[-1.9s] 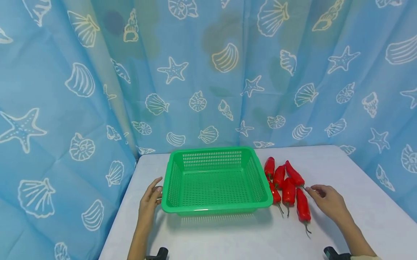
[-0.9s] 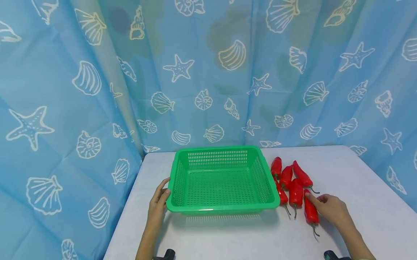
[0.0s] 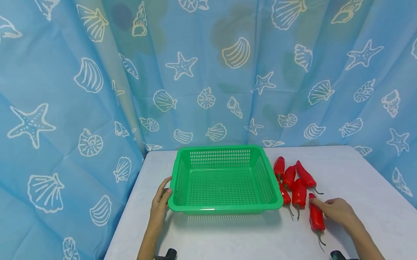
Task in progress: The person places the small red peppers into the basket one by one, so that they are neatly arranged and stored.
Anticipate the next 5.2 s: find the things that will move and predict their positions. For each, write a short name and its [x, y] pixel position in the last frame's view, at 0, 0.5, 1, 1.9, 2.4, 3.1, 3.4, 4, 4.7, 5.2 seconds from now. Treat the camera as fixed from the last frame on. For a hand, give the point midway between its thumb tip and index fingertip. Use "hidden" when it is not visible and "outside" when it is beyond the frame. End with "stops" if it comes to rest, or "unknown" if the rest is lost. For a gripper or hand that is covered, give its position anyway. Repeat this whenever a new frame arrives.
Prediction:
small red pepper: [316, 214] [316, 210] [310, 204] [295, 190] [284, 184] [265, 176] [260, 175] [250, 173] [238, 172] [231, 172]
right hand: [317, 203] [316, 196] [310, 188] [295, 173] [285, 169] [263, 164] [259, 160] [250, 161] [238, 162] [231, 162]

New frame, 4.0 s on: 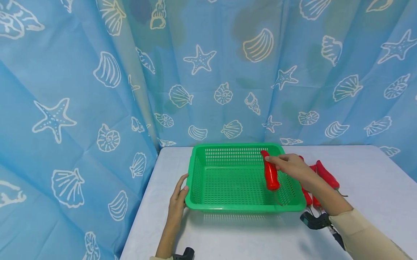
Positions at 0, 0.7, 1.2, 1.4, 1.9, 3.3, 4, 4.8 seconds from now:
small red pepper: [270, 173] [257, 171] [249, 171] [247, 171] [243, 173] [233, 177] [232, 169] [219, 170]
right hand: [269, 160] [257, 161] [249, 160] [247, 161] [244, 164] [236, 168] [236, 160] [224, 161]

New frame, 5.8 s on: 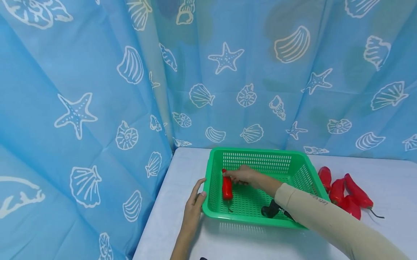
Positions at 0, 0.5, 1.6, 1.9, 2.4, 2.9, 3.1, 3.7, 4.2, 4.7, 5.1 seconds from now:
small red pepper: [351, 207] [351, 207] [351, 207] [351, 207] [351, 207] [351, 207] [351, 207] [351, 207] [358, 217] stops
right hand: [231, 176] [230, 178] [256, 167] [271, 168] [300, 173] [328, 180] [336, 182] [354, 192] [359, 200] [358, 205] [356, 205]

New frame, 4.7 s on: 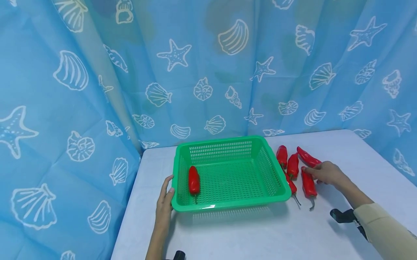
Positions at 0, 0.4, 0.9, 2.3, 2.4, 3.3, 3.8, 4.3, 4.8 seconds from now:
small red pepper: [308, 183] [307, 183] hidden [307, 171] [305, 170] [280, 162] [266, 159] [254, 159] [244, 159]

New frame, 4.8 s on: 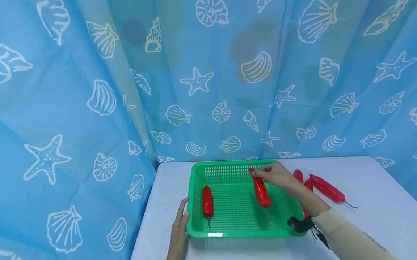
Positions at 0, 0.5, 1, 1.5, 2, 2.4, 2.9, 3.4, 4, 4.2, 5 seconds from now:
small red pepper: [260, 188] [253, 188] [244, 188] [237, 188] [231, 190] [227, 191] [226, 194] [221, 198] [218, 200] stops
right hand: [255, 173] [249, 173] [241, 175] [235, 176] [231, 178] [226, 180] [226, 183] [221, 186] [218, 188] [217, 188] [227, 182]

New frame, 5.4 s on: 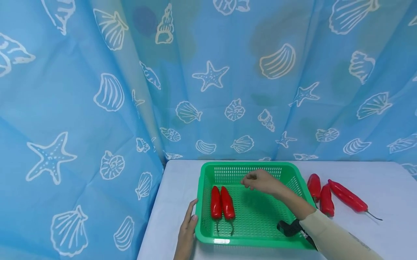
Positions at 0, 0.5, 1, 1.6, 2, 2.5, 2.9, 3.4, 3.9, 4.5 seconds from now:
right hand: [244, 180] [250, 178] [260, 175] [273, 175] [285, 175] [301, 175] [312, 178] [324, 183] [330, 189] [329, 191]

